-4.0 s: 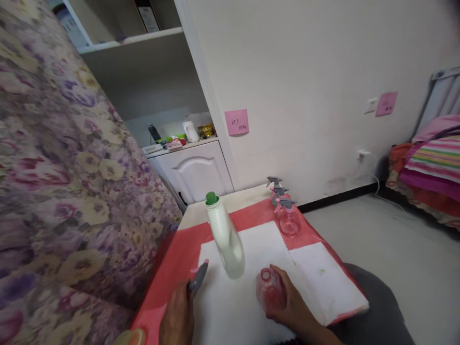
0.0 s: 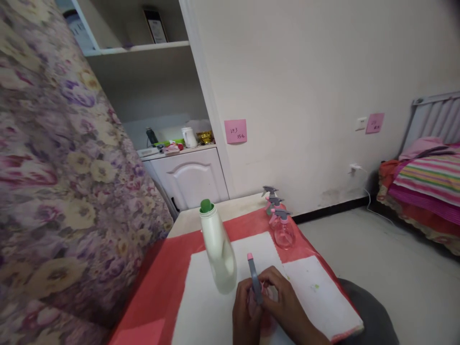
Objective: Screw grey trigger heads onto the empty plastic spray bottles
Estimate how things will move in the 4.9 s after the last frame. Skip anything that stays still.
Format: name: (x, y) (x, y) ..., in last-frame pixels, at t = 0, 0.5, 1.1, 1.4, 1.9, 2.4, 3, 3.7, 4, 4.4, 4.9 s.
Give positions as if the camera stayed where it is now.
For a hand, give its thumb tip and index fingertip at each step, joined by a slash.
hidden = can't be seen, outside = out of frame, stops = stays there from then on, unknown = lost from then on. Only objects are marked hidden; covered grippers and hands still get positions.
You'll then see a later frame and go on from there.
left hand: (263, 295)/(261, 284) (251, 282)/(255, 278) (259, 274)/(256, 284) (259, 273)/(254, 284) (258, 274)/(254, 285) stops
right hand: (263, 296)/(257, 291) (257, 291)/(255, 290) (258, 289)/(256, 286) (257, 288)/(258, 288) (257, 285)/(256, 289) (258, 285)/(257, 287) (258, 285)/(258, 287) (258, 288)/(254, 283) stops

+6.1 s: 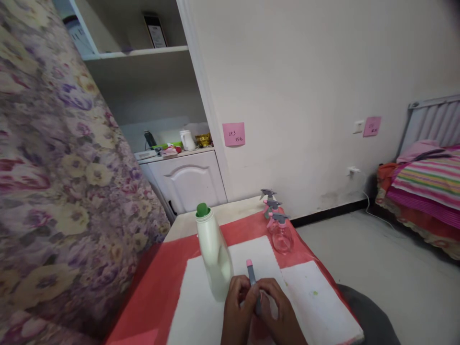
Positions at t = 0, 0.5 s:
left hand: (257, 283)/(252, 292) (251, 295)/(259, 292)
right hand: (256, 297)/(254, 292) (261, 328)/(263, 290)

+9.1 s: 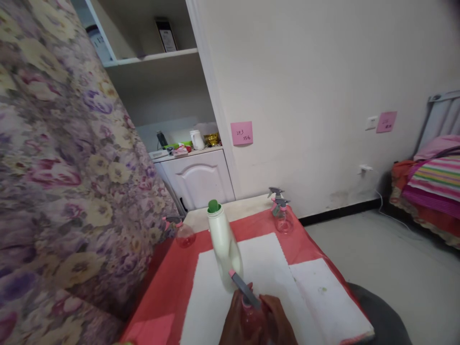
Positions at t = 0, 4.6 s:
right hand: (259, 325)/(260, 300) (264, 302)/(251, 295)

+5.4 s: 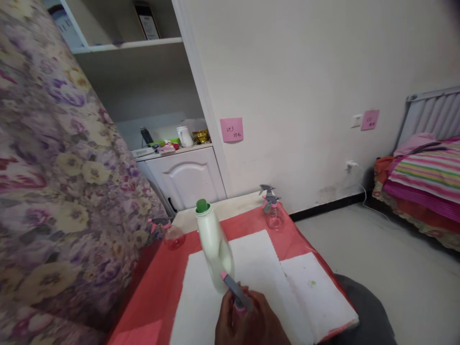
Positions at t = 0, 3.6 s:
grey and pink trigger head: (236, 292) (191, 304)
left hand: (246, 305)/(240, 291) (177, 324)/(187, 304)
right hand: (244, 314)/(241, 296) (244, 325)/(249, 299)

